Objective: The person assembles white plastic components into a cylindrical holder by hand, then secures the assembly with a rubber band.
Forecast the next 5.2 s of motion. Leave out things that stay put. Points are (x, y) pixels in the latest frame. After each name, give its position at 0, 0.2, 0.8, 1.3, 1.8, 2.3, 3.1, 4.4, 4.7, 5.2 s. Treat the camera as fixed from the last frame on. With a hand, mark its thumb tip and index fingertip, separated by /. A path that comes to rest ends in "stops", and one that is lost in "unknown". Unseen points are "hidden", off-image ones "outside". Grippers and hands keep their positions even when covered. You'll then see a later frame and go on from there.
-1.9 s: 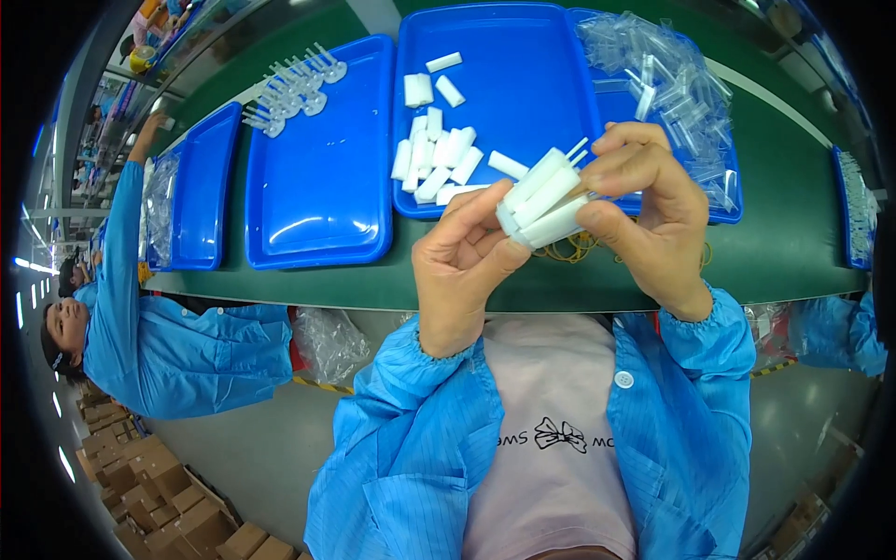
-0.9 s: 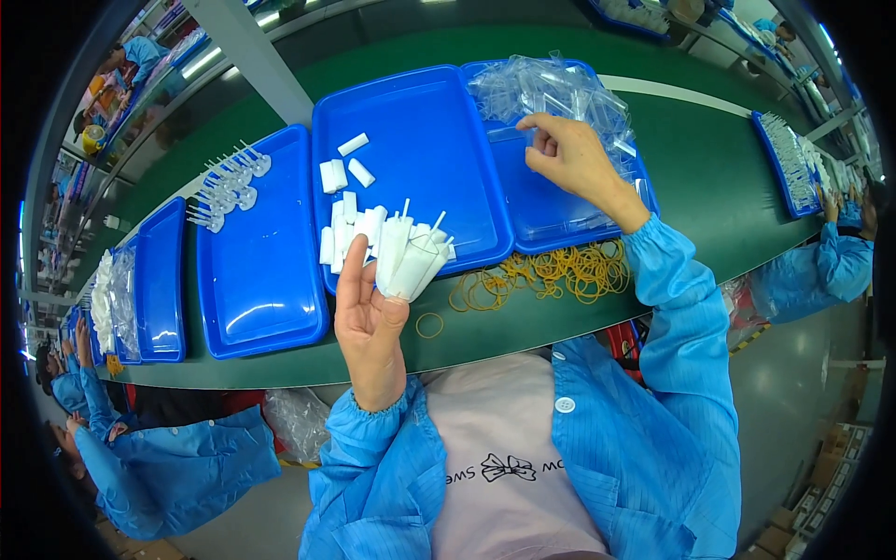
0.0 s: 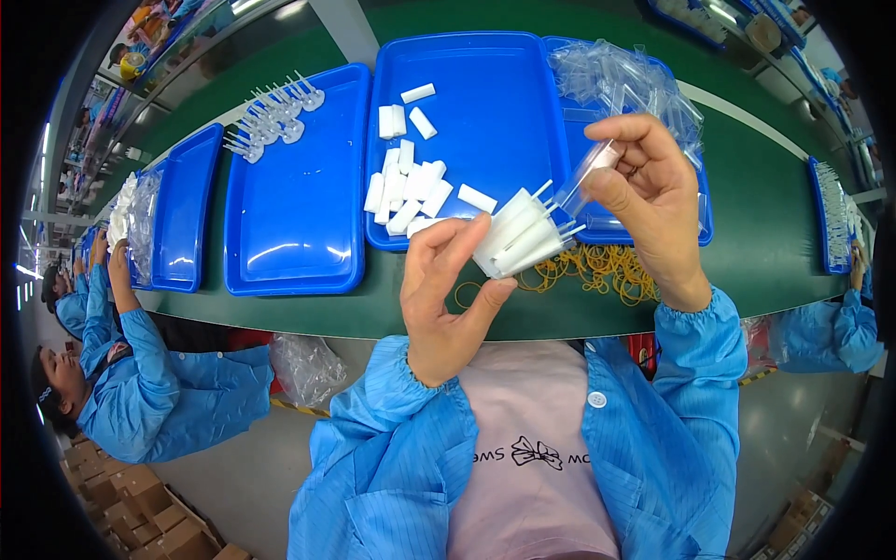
cylindrical holder with white inserts: (521, 235) (526, 234) (530, 249) (525, 254) (511, 250) (506, 243) (519, 262) (531, 245) (536, 244) (505, 230)
clear plastic sleeve: (588, 176) (583, 178) (577, 190) (591, 223) (588, 222) (576, 223) (557, 237) (543, 264) (546, 261) hidden
left hand: (510, 282)/(477, 222) (515, 283)/(501, 230) (511, 292)/(500, 218) (518, 303)/(508, 250) (489, 298)/(505, 266) (485, 294)/(508, 259) (506, 304)/(519, 260) (508, 292)/(488, 233) (516, 286)/(497, 225) (487, 267)/(472, 212)
right hand: (585, 176)/(587, 132) (577, 185)/(583, 138) (591, 210)/(593, 157) (591, 222)/(606, 195) (600, 212)/(611, 199) (579, 220)/(605, 201) (568, 239)/(581, 218) (567, 260)/(583, 244) (570, 250)/(583, 238) (621, 204)/(618, 186)

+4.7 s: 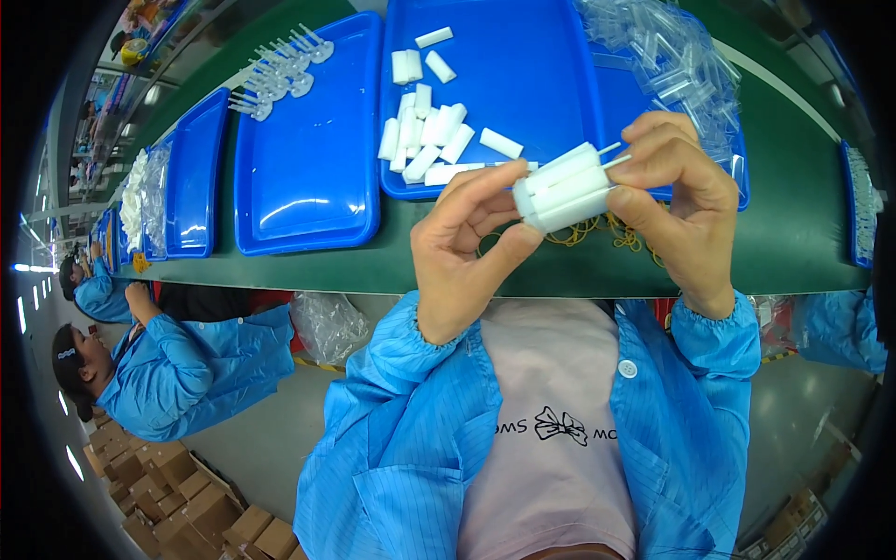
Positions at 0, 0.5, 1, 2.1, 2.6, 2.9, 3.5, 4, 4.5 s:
cylindrical holder with white inserts: (563, 189) (528, 174) (543, 182) (542, 185) (550, 194) (549, 194) (556, 195) (563, 203) (554, 195)
clear plastic sleeve: hidden hidden hidden (675, 116) (631, 159) (640, 150) (611, 167) (608, 178) (605, 178)
left hand: (540, 236)/(519, 168) (509, 215)/(491, 155) (527, 228)/(504, 165) (526, 229)/(504, 167) (538, 243)/(513, 179) (539, 245)/(518, 184) (545, 244)/(533, 183) (548, 257)/(541, 199) (539, 247)/(543, 189)
right hand: (602, 198)/(616, 184) (653, 155)/(649, 135) (644, 149)/(636, 124) (719, 78)/(676, 88) (661, 104)/(642, 132) (661, 101)/(646, 126) (648, 121)/(627, 142) (641, 113)/(630, 142) (629, 125)/(626, 148)

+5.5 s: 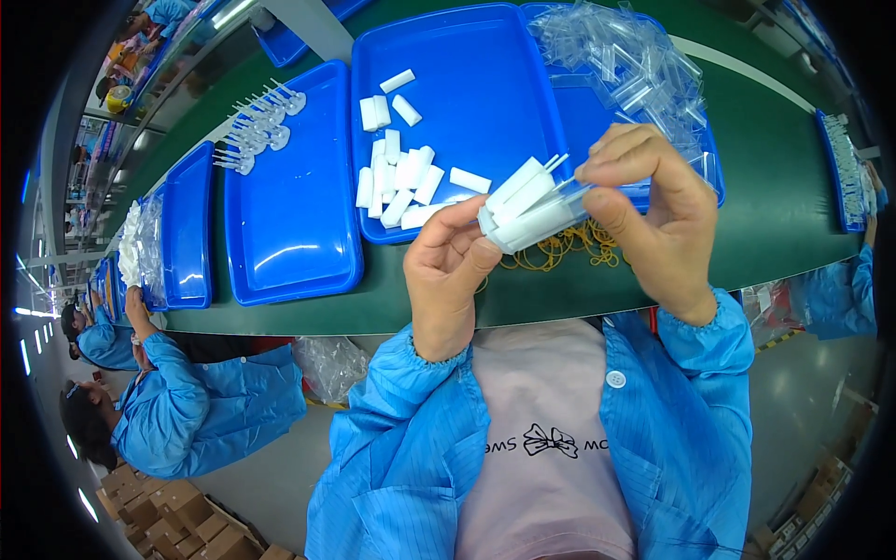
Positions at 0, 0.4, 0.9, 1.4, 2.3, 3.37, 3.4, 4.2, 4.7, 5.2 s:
cylindrical holder with white inserts: (526, 209) (527, 218) (500, 211) (508, 216) (522, 239) (515, 248) (515, 248) (535, 241) (545, 245) (508, 225)
clear plastic sleeve: (552, 214) (536, 236) hidden hidden hidden hidden hidden hidden hidden hidden
clear plastic sleeve: hidden hidden (610, 95) (582, 157) (576, 209) (574, 230) (572, 230) (562, 247) (557, 260) hidden
left hand: (499, 241)/(481, 195) (503, 256)/(487, 205) (483, 244)/(461, 189) (498, 255)/(472, 196) (511, 279)/(492, 222) (504, 281)/(498, 237) (503, 280)/(495, 236) (502, 275)/(487, 214) (516, 278)/(503, 219) (483, 250)/(481, 204)
right hand: (581, 199)/(593, 182) (557, 232)/(575, 214) (627, 119)/(628, 104) (600, 171)/(592, 154) (589, 226)/(568, 188) (587, 253)/(567, 208) (590, 252)/(569, 205) (595, 246)/(599, 211) (581, 268)/(587, 235) (556, 239)/(544, 208)

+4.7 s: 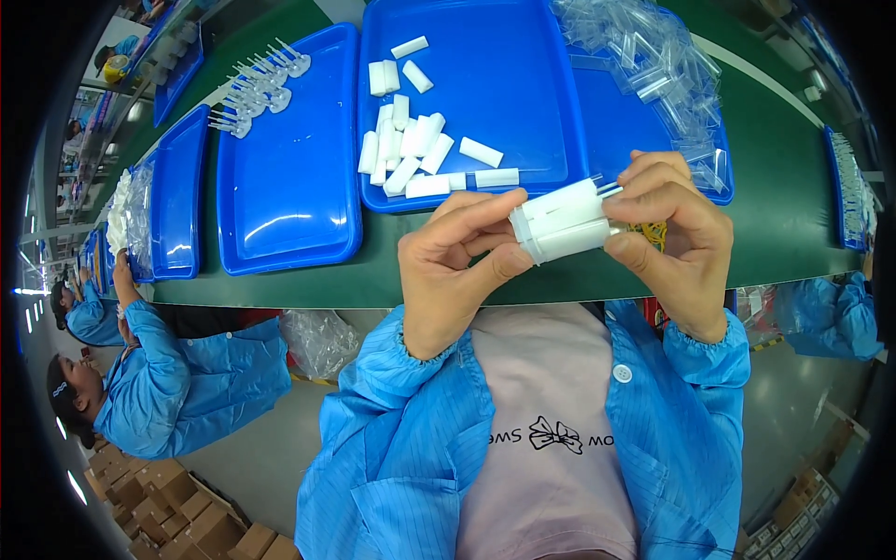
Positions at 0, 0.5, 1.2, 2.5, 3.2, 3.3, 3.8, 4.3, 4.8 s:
cylindrical holder with white inserts: (561, 223) (522, 200) (494, 191) (523, 203) (540, 217) (540, 213) (534, 225) (540, 230) (527, 215)
clear plastic sleeve: hidden hidden (614, 67) (586, 189) (581, 190) (578, 189) (582, 200) (574, 217) (590, 195)
left hand: (528, 256)/(518, 192) (494, 224)/(491, 177) (478, 225)/(443, 167) (524, 250)/(497, 190) (533, 262)/(533, 214) (527, 259)/(529, 212) (506, 246)/(505, 203) (517, 270)/(515, 224) (518, 260)/(456, 168)
right hand: (598, 249)/(608, 215) (573, 217)/(565, 183) (619, 81)/(616, 59) (600, 172)/(600, 169) (607, 149)/(599, 160) (596, 156)/(591, 164) (598, 191)/(597, 189) (597, 199)/(586, 208) (612, 198)/(597, 172)

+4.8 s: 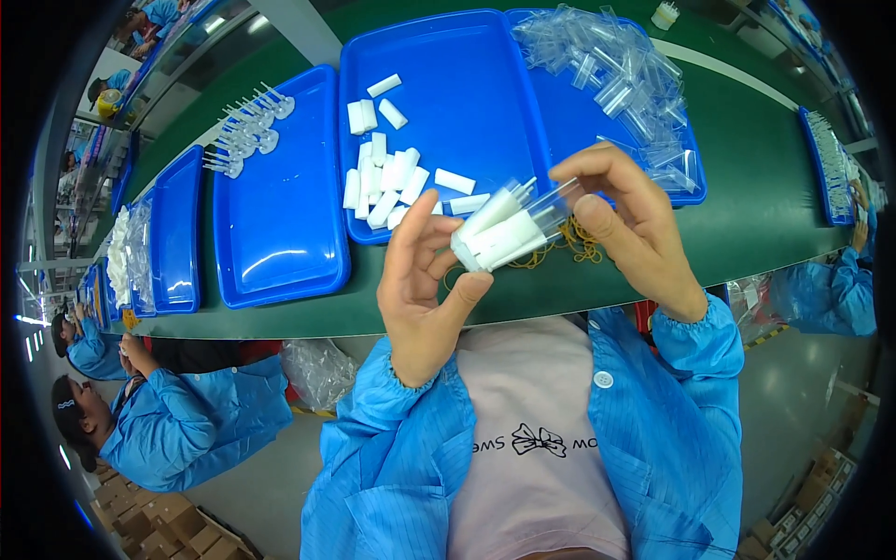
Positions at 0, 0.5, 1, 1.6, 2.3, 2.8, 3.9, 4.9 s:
cylindrical holder with white inserts: (497, 232) (544, 259) (545, 277) (529, 285) (494, 272) (357, 277) (417, 279) (440, 283)
clear plastic sleeve: (552, 207) (541, 204) (532, 225) (514, 238) (492, 263) hidden hidden hidden
yellow rubber band: (456, 277) (456, 277) (456, 277) (456, 277) (456, 277) (456, 277) (477, 274) (486, 281)
left hand: (492, 275)/(429, 194) (523, 245)/(554, 231) (523, 272)/(563, 256) (485, 252)/(550, 239) (459, 257)/(525, 240) (387, 280)/(381, 238) (469, 300)/(442, 265) (422, 265)/(436, 244)
right hand: (572, 207)/(557, 184) (553, 263)/(544, 174) (557, 340)/(520, 190) (538, 315)/(496, 209) (509, 294)/(467, 238) (474, 272)/(474, 262) (506, 291)/(510, 274) (516, 275)/(476, 223)

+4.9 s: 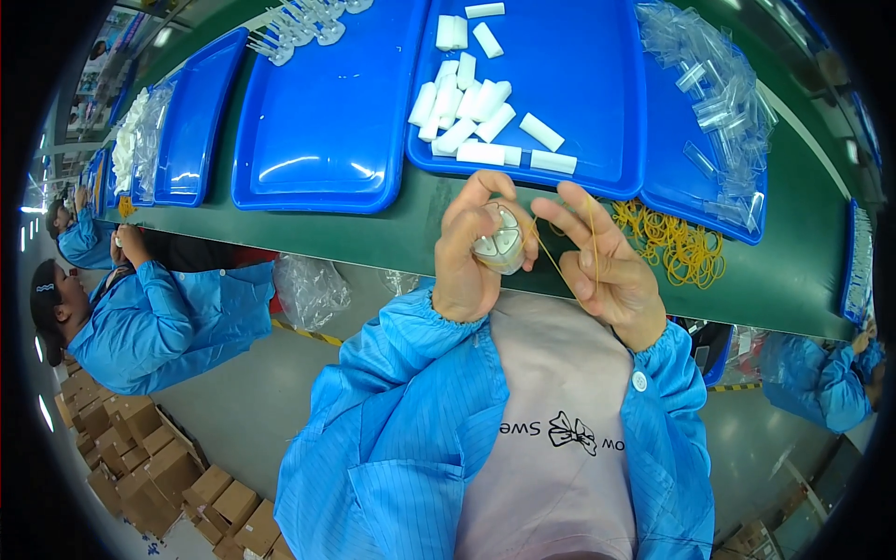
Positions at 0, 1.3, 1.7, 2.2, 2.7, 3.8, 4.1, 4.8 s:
cylindrical holder with white inserts: (503, 238) (558, 233) (557, 222) (540, 235) (563, 236) outside outside outside
yellow rubber band: (557, 252) hidden (546, 214) (533, 251) (566, 248) hidden hidden hidden
round plastic base with prongs: hidden hidden hidden hidden hidden (324, 24) (308, 24) (419, 160)
white plastic insert: (484, 10) (484, 10) (484, 10) (484, 10) (484, 10) (484, 10) (484, 10) (524, 15)
left hand: (490, 212)/(509, 194) (540, 216)/(522, 148) (545, 244)/(520, 147) (535, 304)/(458, 124) (569, 333)/(528, 150) (337, 39)/(330, 24) (301, 36)/(305, 22) (414, 173)/(404, 149)
right hand: (592, 257)/(556, 186) (546, 256)/(538, 178) (551, 248)/(558, 180) (539, 300)/(579, 199) (575, 322)/(570, 170) outside outside (517, 15)/(522, 7)

